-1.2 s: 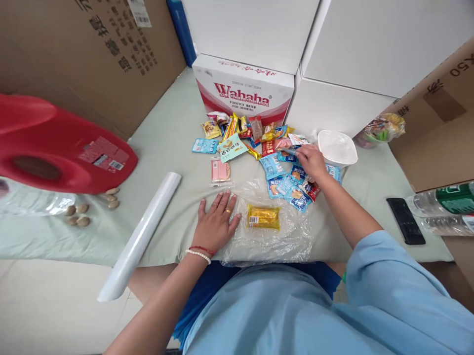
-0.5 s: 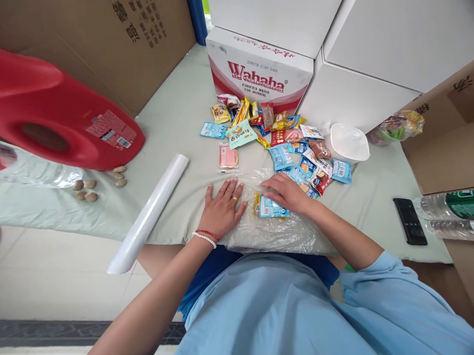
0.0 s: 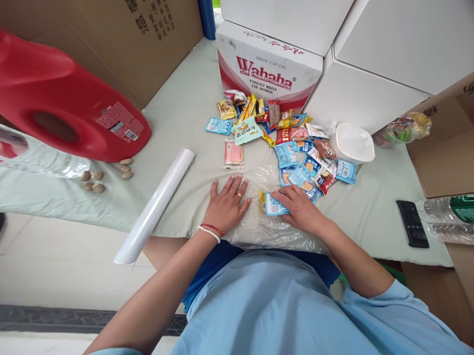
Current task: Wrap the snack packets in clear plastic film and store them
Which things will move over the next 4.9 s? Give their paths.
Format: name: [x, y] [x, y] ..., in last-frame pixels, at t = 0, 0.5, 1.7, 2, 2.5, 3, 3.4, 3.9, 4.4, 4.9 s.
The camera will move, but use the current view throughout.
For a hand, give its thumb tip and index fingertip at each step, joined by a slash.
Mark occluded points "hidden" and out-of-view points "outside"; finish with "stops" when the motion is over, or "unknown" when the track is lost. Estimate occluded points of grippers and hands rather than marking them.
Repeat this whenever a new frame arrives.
yellow snack packet: [264, 203] [262, 201] [275, 205] [275, 205] [275, 205] hidden hidden hidden hidden [286, 200]
clear plastic film sheet: [271, 217] [271, 217] [272, 214] [269, 208] [266, 196] [268, 193] [263, 196] [252, 199] [272, 196] [278, 198]
left hand: [249, 199]/[248, 181] [249, 200]/[250, 181] [237, 249]/[249, 242] [235, 228]/[241, 228] [236, 187]/[233, 182] [271, 206]/[275, 198] [268, 206]/[270, 201] [225, 181]/[227, 179] [271, 198]/[272, 202] [270, 200]/[275, 194]
right hand: [282, 212]/[269, 194] [271, 212]/[265, 193] [301, 254]/[296, 232] [305, 237]/[301, 238] [304, 194]/[303, 196] [273, 173]/[268, 160] [277, 194]/[272, 195] [275, 215]/[258, 206] [269, 227]/[261, 216] [291, 201]/[295, 190]

